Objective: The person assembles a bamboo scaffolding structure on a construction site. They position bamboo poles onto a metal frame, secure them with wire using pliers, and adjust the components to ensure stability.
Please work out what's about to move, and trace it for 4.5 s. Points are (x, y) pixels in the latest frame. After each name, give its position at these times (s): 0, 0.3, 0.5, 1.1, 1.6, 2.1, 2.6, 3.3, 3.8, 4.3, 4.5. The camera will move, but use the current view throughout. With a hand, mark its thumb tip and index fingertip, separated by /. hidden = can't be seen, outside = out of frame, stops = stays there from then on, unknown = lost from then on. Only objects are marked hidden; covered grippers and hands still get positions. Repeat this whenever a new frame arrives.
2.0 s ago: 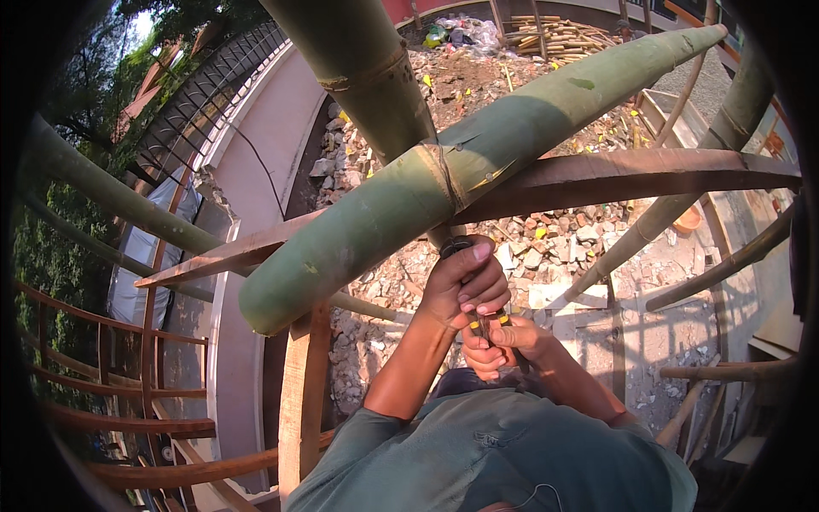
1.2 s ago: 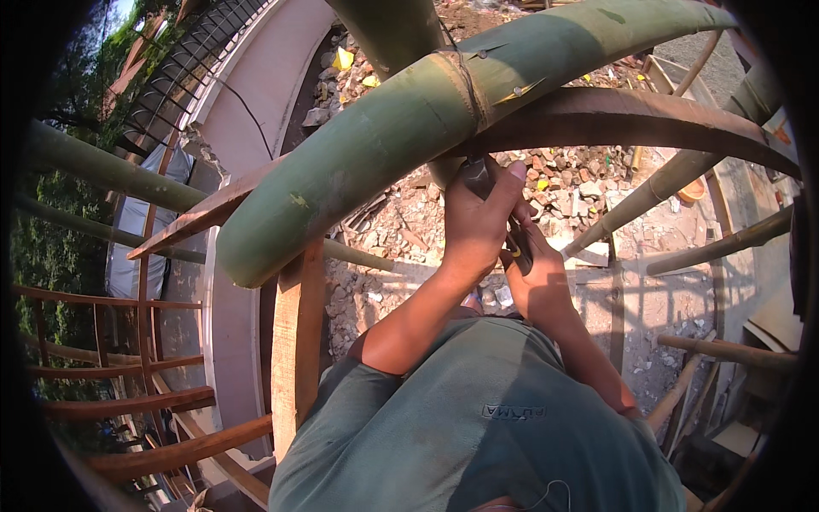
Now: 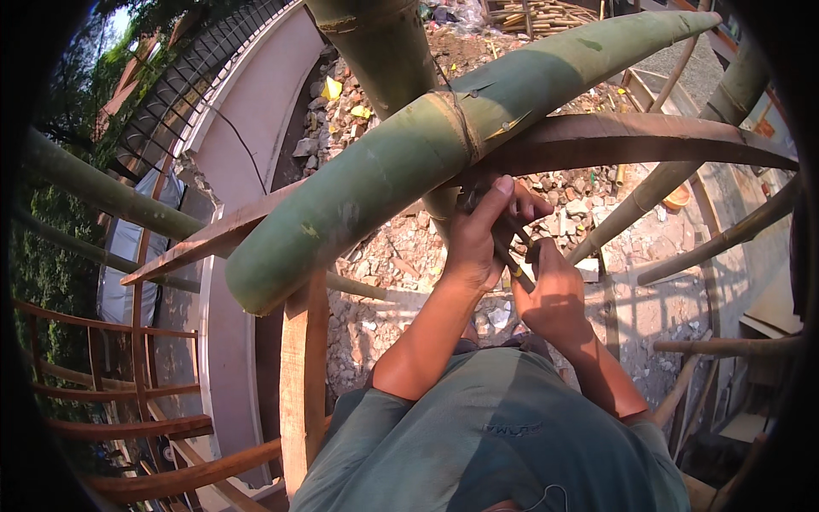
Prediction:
black pliers with yellow bands: (499, 233) (500, 245) (489, 257) (486, 244) (485, 245) (495, 244) (494, 251) (493, 252) (475, 260) (496, 248) (495, 238)
left hand: (499, 176)/(509, 208) (461, 214)/(483, 246) (467, 201)/(459, 242) (471, 208)/(508, 214) (459, 211)/(502, 190) (435, 204)/(518, 191) (439, 199)/(525, 201) (482, 210)/(472, 245) (474, 211)/(480, 252) (504, 183)/(502, 215) (499, 174)/(502, 207)
right hand: (517, 280)/(534, 257) (516, 289)/(519, 273) (499, 325)/(495, 315) (507, 301)/(481, 253) (495, 308)/(479, 258) (531, 313)/(492, 256) (508, 314)/(489, 279) (500, 307)/(492, 293) (515, 312)/(497, 312) (498, 313)/(528, 240) (511, 266)/(528, 227)

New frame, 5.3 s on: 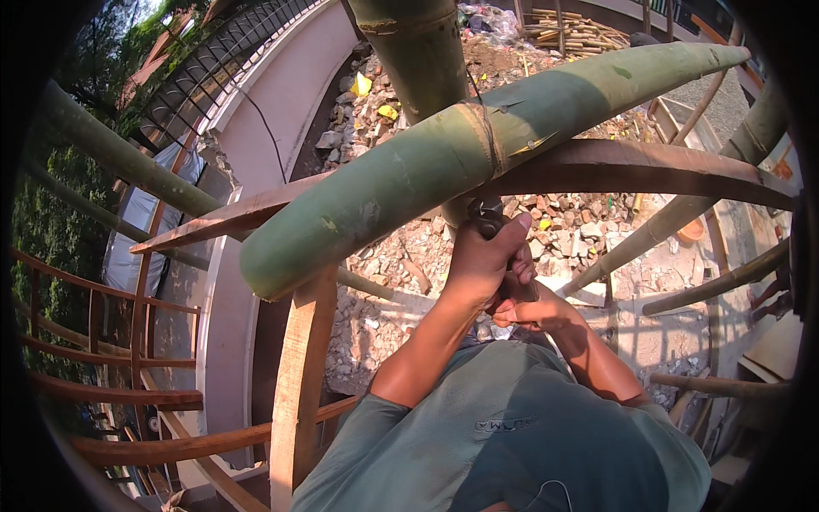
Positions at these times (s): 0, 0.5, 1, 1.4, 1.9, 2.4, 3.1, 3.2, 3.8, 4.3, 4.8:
black pliers with yellow bands: (502, 259) (489, 266) (511, 237) (500, 258) (514, 240) (506, 264) (502, 288) (501, 282) (519, 300) (497, 267) (506, 262)
left hand: (525, 214)/(513, 255) (493, 189)/(477, 226) (519, 199)/(518, 217) (518, 220)/(507, 244) (523, 189)/(528, 213) (521, 216)/(516, 241) (515, 231)/(511, 259) (505, 223)/(503, 251) (538, 283)/(530, 278) (474, 231)/(476, 244) (519, 244)/(510, 254)
right hand: (511, 316)/(499, 300) (504, 266)/(463, 273) (515, 282)/(514, 247) (528, 299)/(498, 298) (517, 264)/(531, 234) (539, 276)/(485, 293) (522, 315)/(473, 323) (510, 315)/(499, 280) (529, 304)/(524, 293) (612, 280)/(608, 282) (751, 248)/(771, 214)

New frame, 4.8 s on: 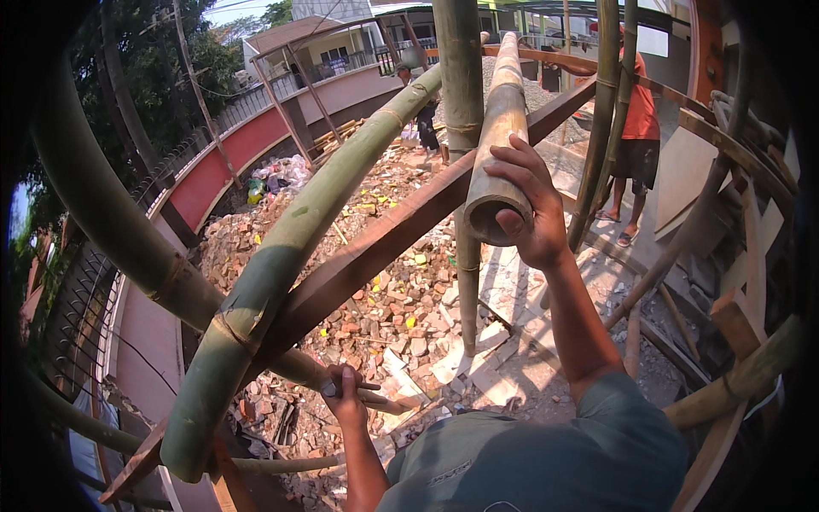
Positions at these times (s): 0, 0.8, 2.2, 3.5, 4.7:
black pliers with yellow bands: (348, 387) (385, 311) (447, 272) (429, 320) (434, 322)
weathered tan bamboo pole: (505, 122) (511, 124) (539, 125) (580, 124) (584, 129)
left hand: (347, 368)/(347, 379) (421, 300)/(420, 270) (474, 266)/(464, 201) (472, 306)/(437, 248) (484, 335)/(435, 258)
right hand: (494, 216)/(500, 166) (526, 220)/(491, 189) (502, 118)/(498, 140) (540, 224)/(487, 206) (565, 258)/(537, 200)

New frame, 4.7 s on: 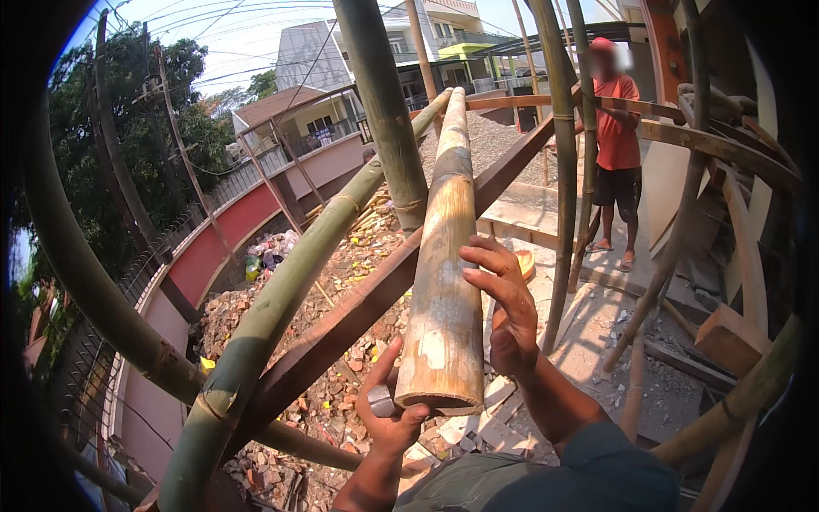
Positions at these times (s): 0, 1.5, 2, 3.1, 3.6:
black pliers with yellow bands: (383, 402) (375, 429) (437, 416) (393, 408) (383, 402)
weathered tan bamboo pole: (450, 218) (457, 250) (413, 245) (379, 262) (349, 245)
left hand: (426, 414)/(386, 341) (404, 410)/(353, 362) (368, 442)/(380, 426) (333, 449)/(324, 429) (370, 446)/(330, 421)
right hand: (499, 332)/(467, 276) (562, 342)/(568, 337) (631, 368)/(643, 368) (634, 394)/(647, 382) (636, 387)/(646, 383)

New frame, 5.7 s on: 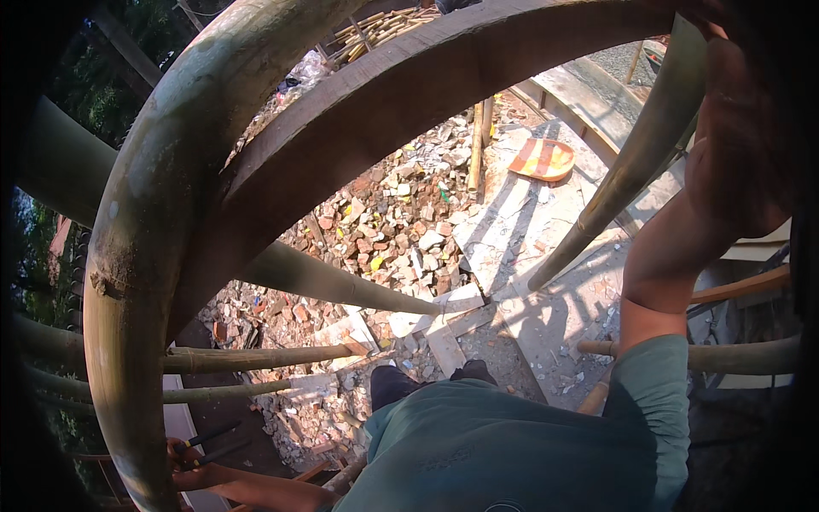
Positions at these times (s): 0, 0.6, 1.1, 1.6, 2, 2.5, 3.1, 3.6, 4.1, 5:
black pliers with yellow bands: (205, 451) hidden hidden (314, 390) (197, 498) (194, 466) (194, 442) (341, 430) (403, 414) (454, 351)
weathered tan bamboo pole: (160, 160) (281, 116) (322, 91) (254, 89) (140, 216) hidden hidden hidden hidden hidden
thin piece of tie wire: hidden hidden hidden hidden hidden hidden hidden hidden (479, 250) (493, 297)
left hand: (143, 463)/(158, 452) (155, 394)/(165, 389) (161, 373)/(167, 370) (270, 374)/(270, 372) (174, 467)/(117, 448) unknown

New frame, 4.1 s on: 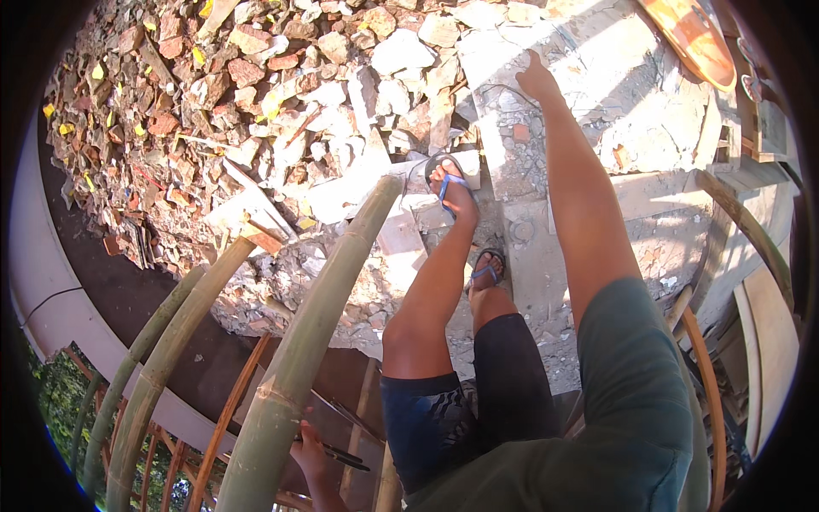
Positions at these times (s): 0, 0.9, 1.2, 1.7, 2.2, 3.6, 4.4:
black pliers with yellow bands: (330, 452) (402, 425) (440, 420) (442, 473) (475, 509) outside outside
thin piece of tie wire: (505, 90) (510, 284) (486, 363) (536, 438) (559, 488) outside outside
left hand: (308, 426)/(297, 411) (416, 417)/(413, 400) (461, 411)/(461, 381) (508, 469)/(525, 449) (543, 504)/(539, 502) outside outside
right hand: (523, 76)/(531, 57) (525, 291)/(532, 282) (535, 342)/(524, 350) (592, 399)/(566, 386) (618, 444)/(602, 441) outside unknown

